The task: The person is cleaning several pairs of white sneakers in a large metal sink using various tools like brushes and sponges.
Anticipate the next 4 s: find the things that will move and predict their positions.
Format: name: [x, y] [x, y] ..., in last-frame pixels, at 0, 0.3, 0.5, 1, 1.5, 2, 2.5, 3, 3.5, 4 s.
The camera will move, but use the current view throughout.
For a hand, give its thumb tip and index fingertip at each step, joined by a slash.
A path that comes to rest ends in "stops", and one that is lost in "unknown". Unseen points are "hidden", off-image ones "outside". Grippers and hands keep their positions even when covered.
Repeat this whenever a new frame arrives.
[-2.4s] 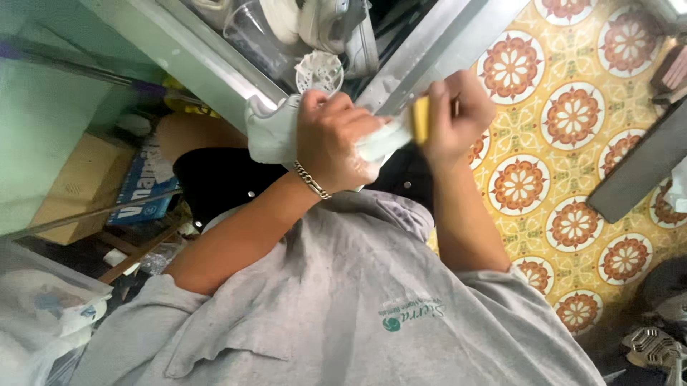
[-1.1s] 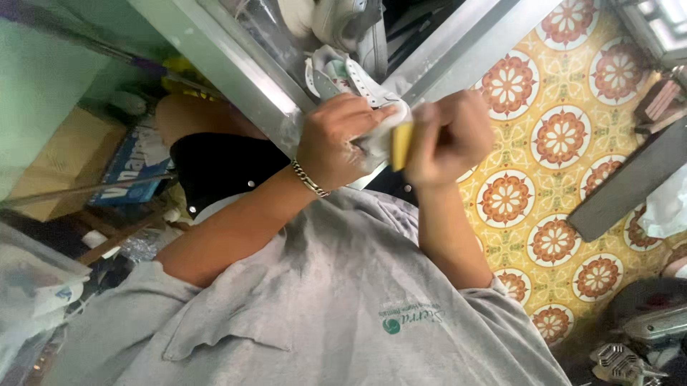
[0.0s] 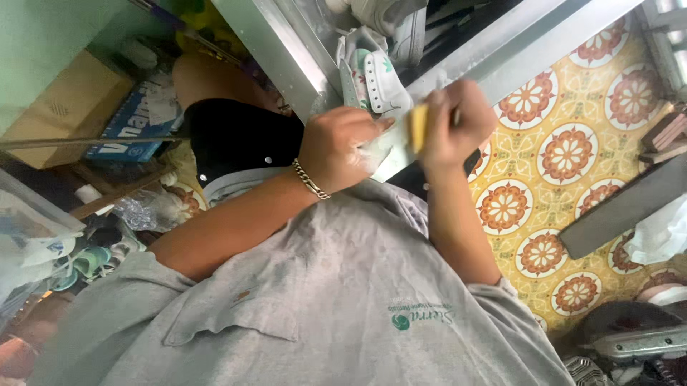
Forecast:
white sneaker with floral tongue: [374, 96] [370, 98] [371, 90] [370, 89] [367, 95] [364, 93] [364, 95] [352, 87] [356, 91] [302, 104]
yellow sponge: [419, 127] [415, 128] [378, 163] [408, 127] [406, 128] [365, 170] [411, 108] [456, 48] [401, 49] [352, 51]
left hand: [387, 129]/[380, 142] [384, 134]/[379, 143] [382, 138]/[378, 141] [385, 136]/[374, 143] [379, 142]/[369, 143] [373, 135]/[368, 135] [364, 144]/[356, 147] [351, 169]/[357, 149] [359, 141]/[358, 121] [319, 136]/[302, 127]
right hand: [429, 94]/[424, 118] [422, 97]/[414, 117] [416, 102]/[406, 121] [413, 99]/[409, 119] [414, 94]/[406, 110] [403, 102]/[394, 119] [413, 86]/[409, 109] [474, 43]/[479, 35] [368, 134]/[379, 76] [350, 130]/[343, 77]

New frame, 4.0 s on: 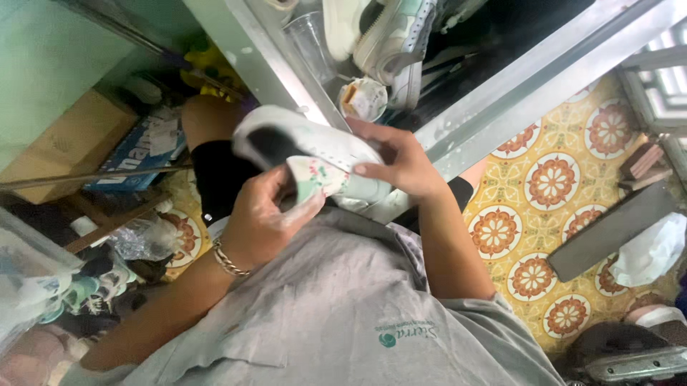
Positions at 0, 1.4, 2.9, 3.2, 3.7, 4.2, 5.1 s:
white sneaker with floral tongue: [311, 155] [319, 155] [322, 151] [315, 156] [317, 151] [324, 143] [319, 121]
left hand: [329, 189]/[313, 179] [296, 170]/[303, 158] [309, 187]/[290, 152] [296, 187]/[281, 163] [285, 153]/[286, 130] [306, 177]/[290, 146] [304, 160]/[303, 123]
right hand: [355, 177]/[348, 128] [459, 29]/[463, 42] [440, 43]/[440, 43] [449, 18]/[438, 25] [437, 31]/[441, 37] outside [374, 104]/[381, 97]

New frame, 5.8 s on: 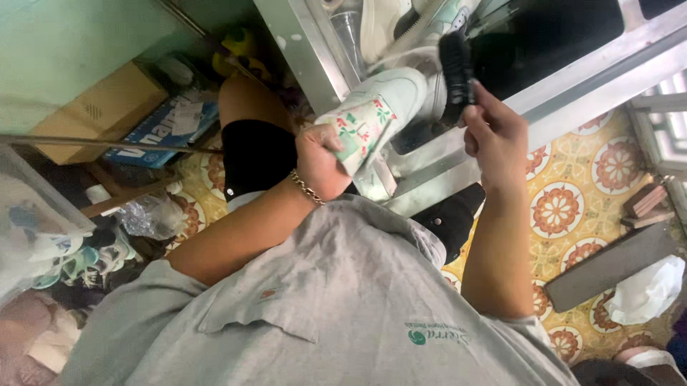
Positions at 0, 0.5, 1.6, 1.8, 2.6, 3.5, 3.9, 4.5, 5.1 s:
white sneaker with floral tongue: [370, 116] [398, 113] [390, 119] [397, 117] stops
black scrub brush: [458, 80] [405, 132] [426, 118] [398, 142] [413, 126] [407, 128] [384, 162] [378, 158] [374, 153]
left hand: [342, 146]/[366, 98] [366, 135]/[385, 107] [360, 152]/[360, 147] [358, 150]/[359, 149] [364, 151]/[381, 124] [359, 145]/[383, 120] [357, 102]/[385, 108] [356, 97]/[403, 103] [354, 94]/[392, 117]
right hand: [461, 110]/[463, 88] [414, 153]/[423, 134] [428, 143]/[432, 131] [421, 147]/[425, 138] [430, 141]/[434, 133] [421, 148]/[424, 140] [413, 167]/[415, 159] [411, 164]/[415, 154] [409, 161]/[412, 156]

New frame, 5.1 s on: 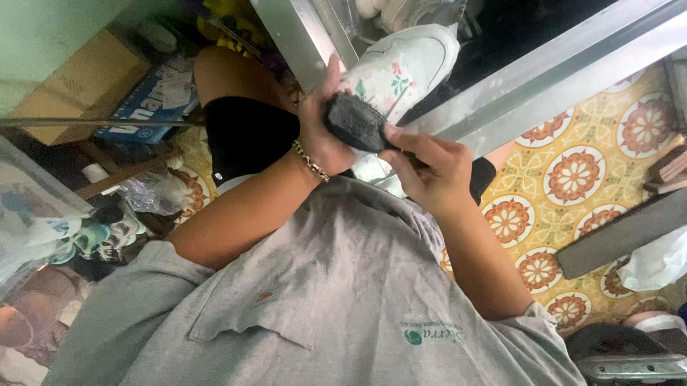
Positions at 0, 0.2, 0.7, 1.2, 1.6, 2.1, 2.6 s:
white sneaker with floral tongue: [391, 84] [388, 85] [359, 66] [321, 43] [338, 46] [346, 54] [340, 50]
black scrub brush: [367, 128] [425, 80] [521, 20] hidden hidden hidden hidden
left hand: [339, 60]/[384, 86] [343, 59]/[394, 64] [310, 65]/[352, 44] [271, 62]/[301, 42] [292, 54]/[312, 38] [329, 82]/[337, 61] [312, 105]/[330, 46]
right hand: [406, 136]/[410, 130] [421, 121]/[424, 112] [519, 41]/[539, 9] [465, 17]/[475, 7] [373, 92]/[380, 89] [398, 77]/[390, 71] [445, 70]/[424, 45]

